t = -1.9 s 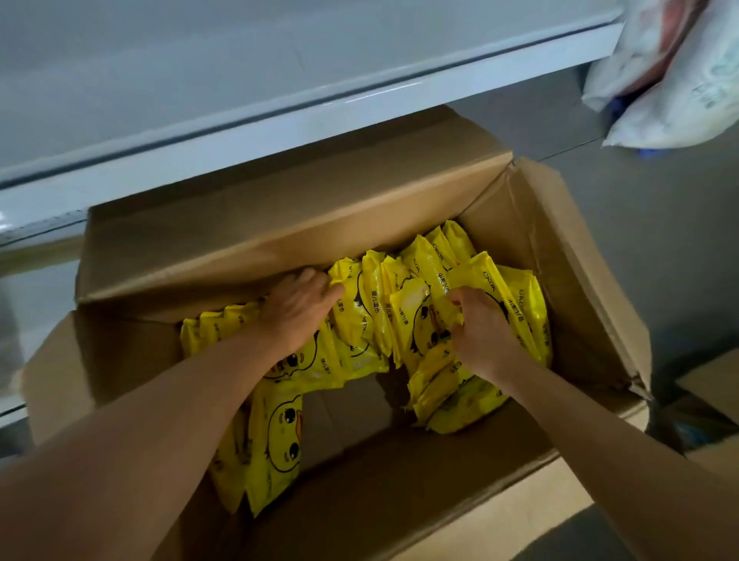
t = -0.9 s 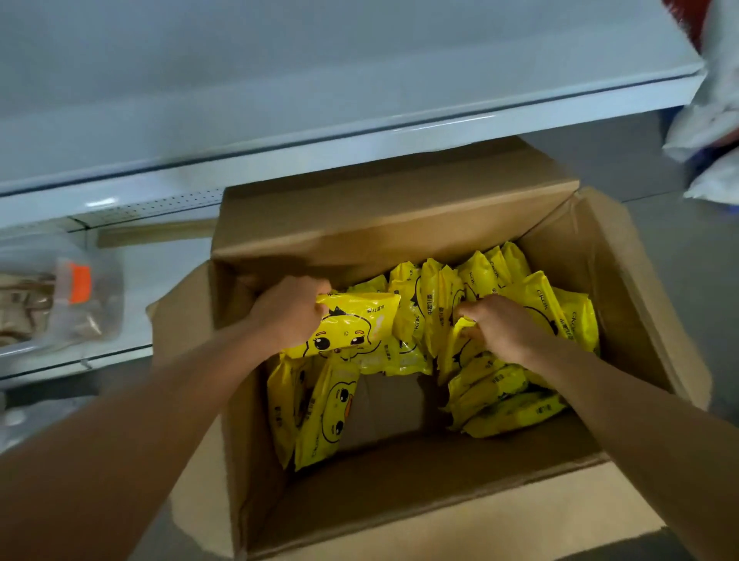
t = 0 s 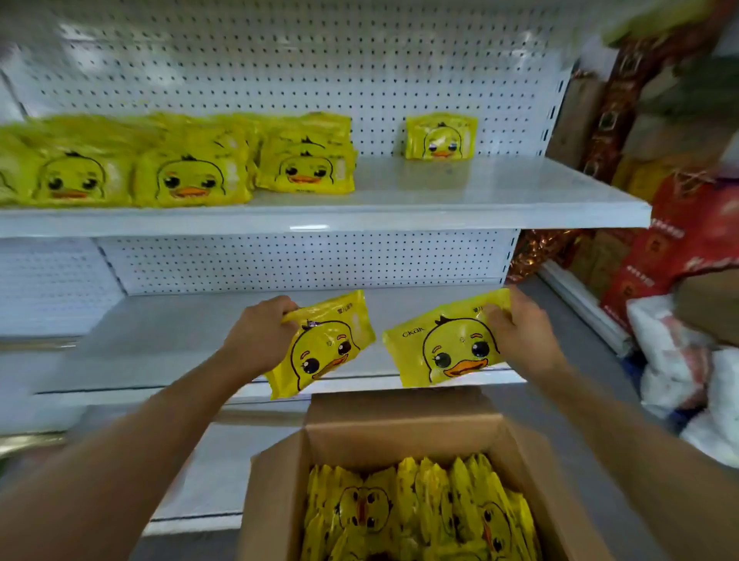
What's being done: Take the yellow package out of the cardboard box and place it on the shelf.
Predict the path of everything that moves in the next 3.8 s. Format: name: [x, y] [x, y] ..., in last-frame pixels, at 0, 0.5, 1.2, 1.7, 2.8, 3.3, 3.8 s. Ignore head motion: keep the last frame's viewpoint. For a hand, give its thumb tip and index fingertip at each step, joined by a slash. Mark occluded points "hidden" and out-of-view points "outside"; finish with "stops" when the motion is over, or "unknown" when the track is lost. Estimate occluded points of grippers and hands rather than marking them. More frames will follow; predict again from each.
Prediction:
yellow duck wipes package: [323, 345] [226, 233] [193, 165] [248, 158] [307, 188] [296, 177] [296, 177]
yellow duck wipes package: [453, 342] [353, 177] [274, 150] [294, 135] [294, 135] [294, 135] hidden
left hand: [290, 316]/[299, 313] [176, 189]/[187, 184] [154, 128]/[161, 133] [215, 118]/[223, 119] [292, 159]/[283, 138] [328, 209]/[328, 182] [363, 390]/[366, 366]
right hand: [489, 302]/[489, 304] [417, 146]/[424, 146] [346, 146]/[350, 145] [354, 148]/[368, 129] [379, 163]/[401, 135] [392, 246]/[409, 215] [434, 406]/[441, 371]

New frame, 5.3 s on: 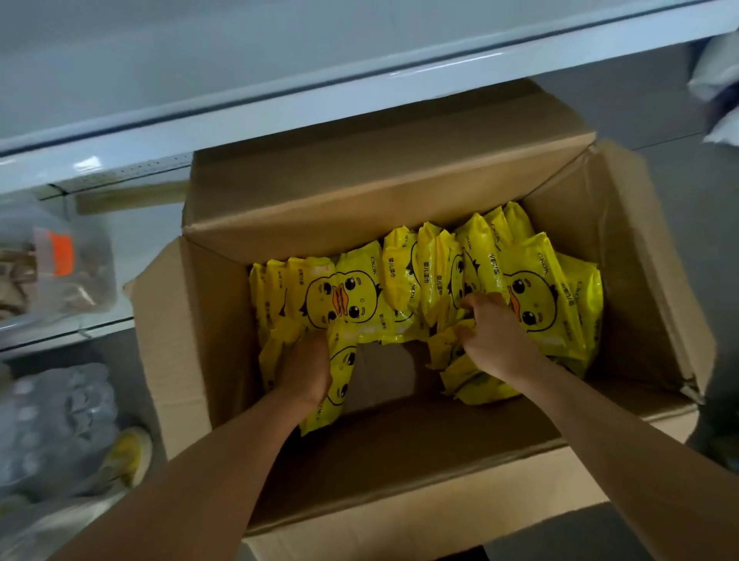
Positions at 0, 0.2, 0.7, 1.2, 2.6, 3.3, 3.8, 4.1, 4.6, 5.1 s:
yellow duck wipes package: [333, 376] [340, 344] [322, 303] [304, 306] [329, 310] [345, 304] [325, 316] [292, 312] hidden hidden
yellow duck wipes package: [400, 278] [400, 278] [399, 260] [376, 268] [430, 268] [434, 303] [451, 288] [546, 220] hidden hidden
left hand: [317, 354]/[325, 340] [323, 329]/[328, 316] [318, 283]/[311, 273] [294, 285]/[286, 282] [324, 288]/[315, 284] [339, 289]/[330, 278] [310, 280]/[304, 281] [254, 236]/[265, 235] unknown
right hand: [457, 323]/[459, 297] [464, 316]/[463, 288] [386, 296]/[418, 269] [402, 320]/[395, 292] [439, 274]/[457, 273] [441, 286]/[433, 244] [463, 247]/[468, 241] [595, 103]/[582, 118] unknown

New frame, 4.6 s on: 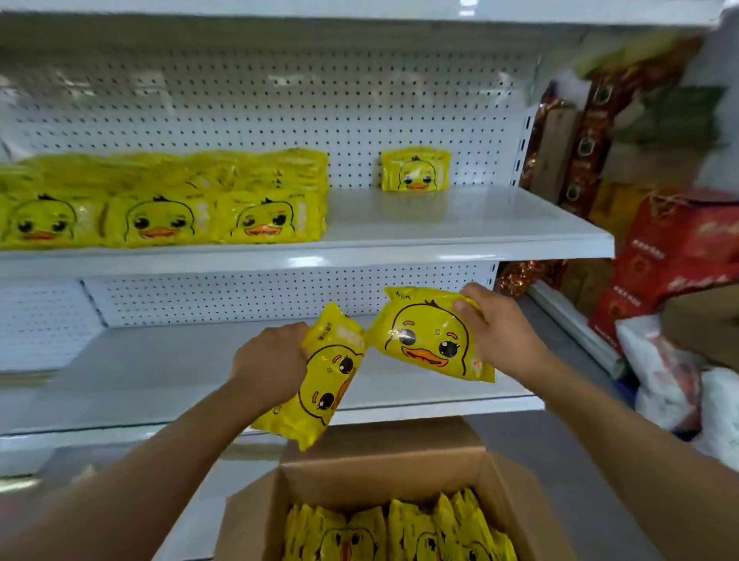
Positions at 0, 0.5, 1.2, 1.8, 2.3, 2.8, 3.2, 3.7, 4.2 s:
yellow duck wipes package: [320, 376] [284, 235] [272, 122] [295, 120] [348, 125] [363, 168] [360, 173] stops
yellow duck wipes package: [430, 335] [407, 198] [352, 151] [348, 158] [361, 162] hidden hidden hidden hidden
left hand: [309, 342]/[307, 347] [264, 199]/[264, 205] [267, 105]/[270, 115] [293, 101]/[296, 107] [347, 107]/[350, 112] [364, 153]/[370, 156] [348, 149]/[361, 135] [348, 154]/[365, 134] [379, 233]/[388, 203]
right hand: [454, 299]/[461, 313] [434, 183]/[436, 196] [389, 146]/[386, 154] [374, 150]/[371, 144] [403, 160]/[410, 142] [414, 177]/[425, 157] [406, 176]/[416, 154] [398, 185]/[409, 154] [422, 237]/[425, 195]

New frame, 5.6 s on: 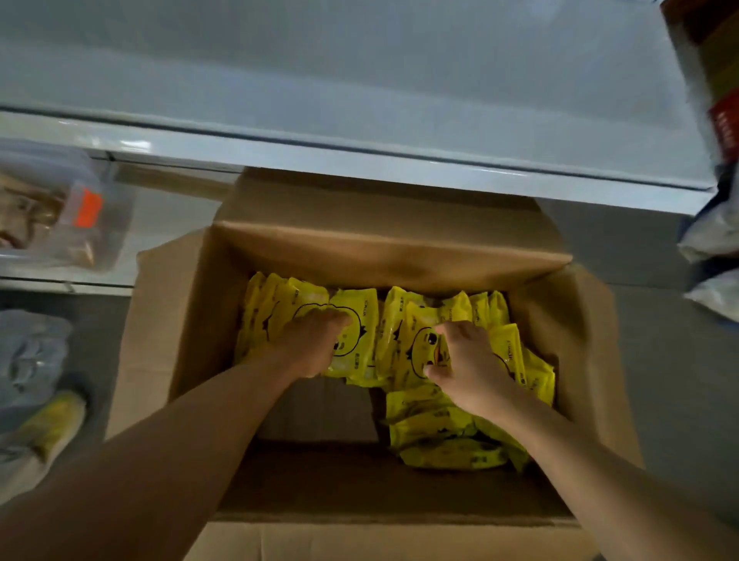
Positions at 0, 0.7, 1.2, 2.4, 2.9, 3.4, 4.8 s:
yellow duck wipes package: [352, 330] [346, 352] [324, 350] hidden hidden hidden hidden
left hand: [324, 343]/[350, 316] [362, 316]/[363, 316] [305, 322]/[328, 312] unknown
right hand: [421, 363]/[431, 320] [441, 337]/[430, 297] [411, 342]/[413, 305] unknown

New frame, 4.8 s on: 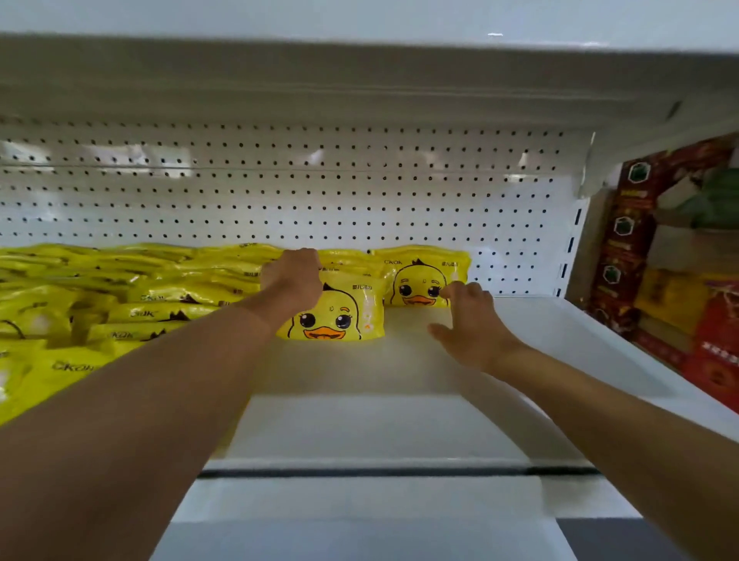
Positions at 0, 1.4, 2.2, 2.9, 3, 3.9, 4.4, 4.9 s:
yellow duck wipes package: [335, 310] [320, 309] stops
left hand: [304, 276]/[312, 261] outside outside outside outside outside outside outside
right hand: [431, 321]/[442, 288] outside outside outside outside outside outside outside

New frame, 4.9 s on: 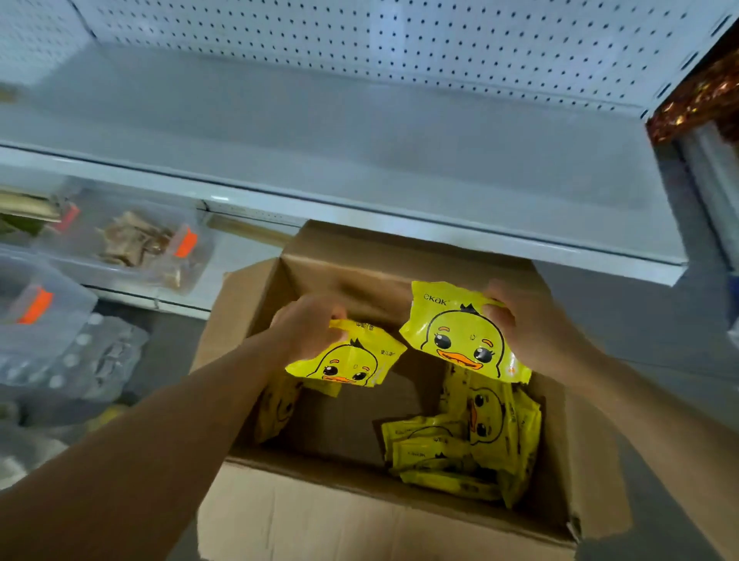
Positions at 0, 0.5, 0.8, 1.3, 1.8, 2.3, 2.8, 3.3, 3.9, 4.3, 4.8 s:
yellow duck wipes package: [346, 356] [350, 182] outside hidden hidden hidden outside outside outside outside hidden
yellow duck wipes package: [464, 333] [675, 100] hidden outside outside hidden hidden hidden hidden hidden hidden
left hand: [348, 330]/[344, 315] [311, 122]/[319, 131] outside unknown
right hand: [485, 300]/[484, 308] [713, 35]/outside unknown

